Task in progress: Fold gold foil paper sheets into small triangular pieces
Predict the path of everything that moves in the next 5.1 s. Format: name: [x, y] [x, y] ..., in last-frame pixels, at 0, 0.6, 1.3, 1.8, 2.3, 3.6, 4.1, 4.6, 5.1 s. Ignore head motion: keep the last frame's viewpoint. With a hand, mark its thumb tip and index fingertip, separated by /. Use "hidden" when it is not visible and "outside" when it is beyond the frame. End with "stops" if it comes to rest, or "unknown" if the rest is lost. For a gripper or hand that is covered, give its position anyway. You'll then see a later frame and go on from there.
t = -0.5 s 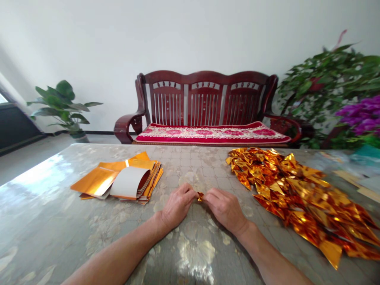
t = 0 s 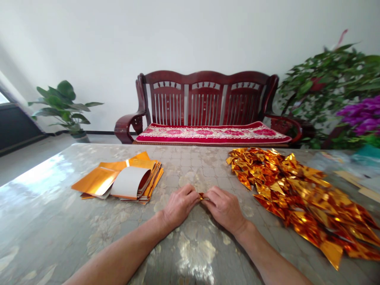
left hand: [199, 197]/[197, 202] [197, 197]/[198, 203] [193, 195]/[196, 192] [190, 192]/[194, 193] [194, 195]/[197, 196] [192, 199]/[196, 205] [199, 199]/[192, 201] [197, 199]/[195, 203] [198, 204]/[195, 208]
right hand: [203, 198]/[206, 200] [204, 196]/[206, 203] [210, 198]/[201, 194] [213, 197]/[201, 189] [210, 195]/[204, 192] [207, 198]/[201, 195] [208, 197]/[205, 201] [207, 197]/[202, 199] [207, 200]/[203, 205]

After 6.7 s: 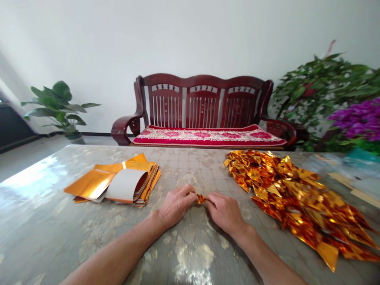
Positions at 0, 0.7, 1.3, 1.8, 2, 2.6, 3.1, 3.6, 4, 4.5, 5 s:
small folded gold foil piece: [201, 199] [198, 198] [200, 196] [200, 193] [199, 193] [200, 192] [202, 188] [222, 175] [260, 171] hidden hidden
left hand: [193, 199]/[197, 201] [190, 196]/[193, 202] [192, 196]/[192, 200] [191, 194]/[193, 197] [191, 194]/[193, 197] [190, 193]/[190, 188] [189, 196]/[192, 179] [188, 195]/[193, 182] [190, 196]/[196, 192] [193, 197]/[196, 201] [186, 187]/[191, 186]
right hand: [208, 199]/[204, 202] [208, 199]/[205, 202] [210, 198]/[207, 201] [213, 193]/[205, 195] [213, 193]/[205, 195] [212, 193]/[206, 190] [216, 190]/[210, 184] [236, 181]/[233, 173] [268, 175]/[266, 168] [278, 178]/[275, 170] [217, 194]/[208, 193]

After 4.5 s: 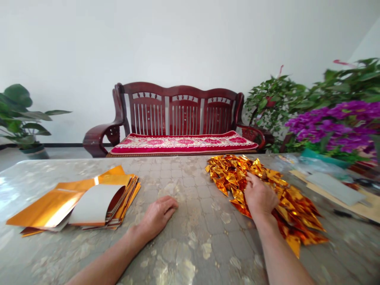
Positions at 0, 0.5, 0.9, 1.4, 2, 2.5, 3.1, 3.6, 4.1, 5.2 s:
gold foil sheet with white back: [95, 204] [95, 204] [95, 204] [99, 208] [100, 208] [101, 208] [99, 209] [134, 210] [163, 207] [172, 200]
left hand: [175, 207]/[177, 211] [167, 198]/[172, 196] [125, 184]/[123, 177] [107, 198]/[109, 190] [108, 193]/[107, 194] [114, 191]/[111, 189] [114, 188]/[110, 194] [149, 195]/[149, 200] [164, 204]/[167, 203] [171, 205]/[175, 208]
right hand: [251, 180]/[248, 173] [198, 202]/[190, 202] [196, 202]/[189, 203] [196, 203]/[189, 202] [196, 203]/[188, 203] [196, 202]/[188, 202] [196, 202]/[188, 202] [196, 202]/[189, 201] [184, 217]/[174, 208] [192, 209]/[188, 209]

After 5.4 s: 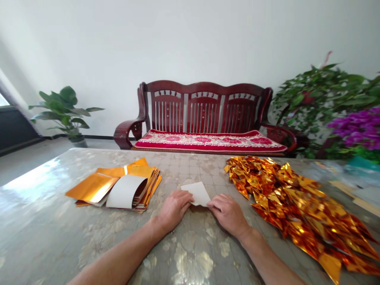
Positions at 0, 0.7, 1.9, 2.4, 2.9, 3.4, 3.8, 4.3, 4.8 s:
gold foil sheet with white back: [196, 195] [200, 194] [198, 193] [198, 192] [200, 192] [202, 201] [203, 202] [198, 193] [201, 193]
left hand: [192, 203]/[195, 204] [195, 205]/[195, 208] [192, 202]/[188, 207] [189, 199]/[189, 202] [187, 191]/[187, 193] [194, 207]/[200, 201] [190, 200]/[197, 197] [192, 202]/[195, 205] [193, 199]/[190, 206]
right hand: [210, 205]/[208, 207] [209, 205]/[209, 209] [212, 200]/[212, 206] [209, 205]/[208, 206] [214, 200]/[212, 201] [213, 203]/[207, 203] stops

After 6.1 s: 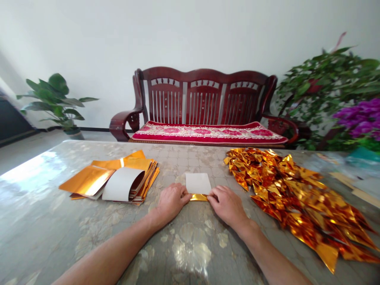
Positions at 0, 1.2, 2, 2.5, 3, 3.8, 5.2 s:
left hand: [190, 194]/[184, 199] [188, 193]/[187, 196] [188, 192]/[185, 196] [187, 193]/[185, 196] [187, 194]/[185, 196] [196, 206]/[198, 204] [198, 215]/[199, 217]
right hand: [210, 195]/[212, 200] [211, 194]/[213, 200] [213, 193]/[215, 198] [212, 193]/[214, 198] [212, 194]/[215, 197] [206, 200]/[204, 202] [211, 192]/[214, 188]

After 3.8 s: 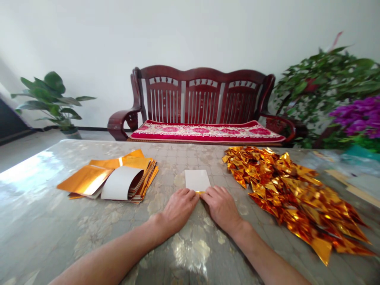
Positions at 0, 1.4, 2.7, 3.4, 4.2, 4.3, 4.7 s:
gold foil sheet with white back: [197, 182] [192, 189] [194, 201] [197, 184] stops
left hand: [195, 204]/[197, 202] [197, 213]/[197, 215] [196, 199]/[200, 181] [194, 192]/[196, 190] [189, 190]/[188, 196] [189, 188]/[186, 196] [187, 190]/[183, 197]
right hand: [205, 198]/[203, 199] [210, 190]/[213, 186] [207, 192]/[201, 183] [207, 190]/[203, 191] [206, 191]/[202, 193] [206, 191]/[203, 193] [207, 190]/[205, 193]

